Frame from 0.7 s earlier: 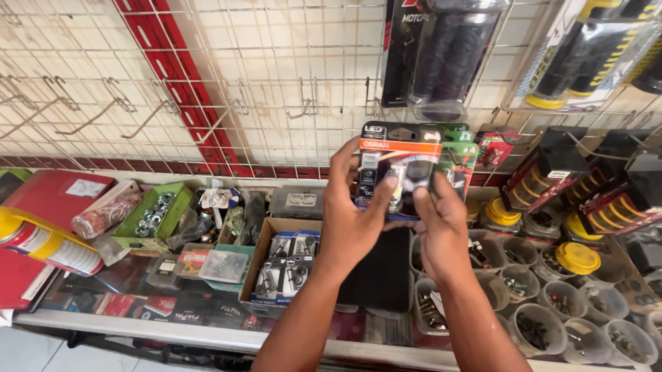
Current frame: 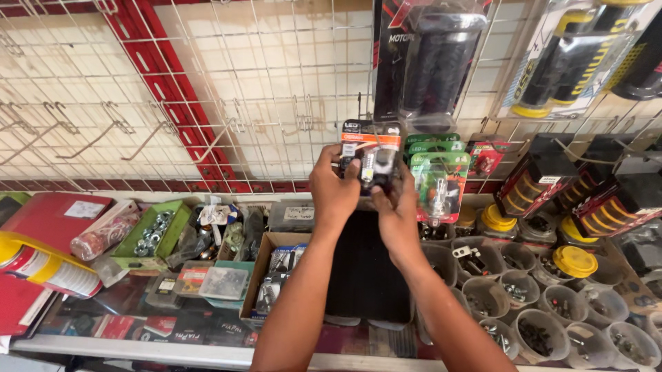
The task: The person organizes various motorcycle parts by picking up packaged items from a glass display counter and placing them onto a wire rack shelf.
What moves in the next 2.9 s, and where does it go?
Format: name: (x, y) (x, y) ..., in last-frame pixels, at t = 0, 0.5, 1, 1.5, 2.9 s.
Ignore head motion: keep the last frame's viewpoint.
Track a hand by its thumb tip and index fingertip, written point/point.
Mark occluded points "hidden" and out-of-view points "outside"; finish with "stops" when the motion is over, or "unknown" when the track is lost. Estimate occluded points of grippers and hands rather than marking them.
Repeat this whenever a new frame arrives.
black and orange Osram LED bulb packs: (370, 158) (368, 143) (365, 139) (363, 135) (372, 137)
left hand: (357, 161)/(346, 150) (356, 142)/(349, 136) (356, 146)/(346, 128) (373, 144)/(374, 130) (414, 209)/(406, 193)
right hand: (375, 188)/(397, 158) (356, 189)/(379, 149) (349, 174)/(370, 133) (347, 152)/(367, 120) (424, 221)/(439, 189)

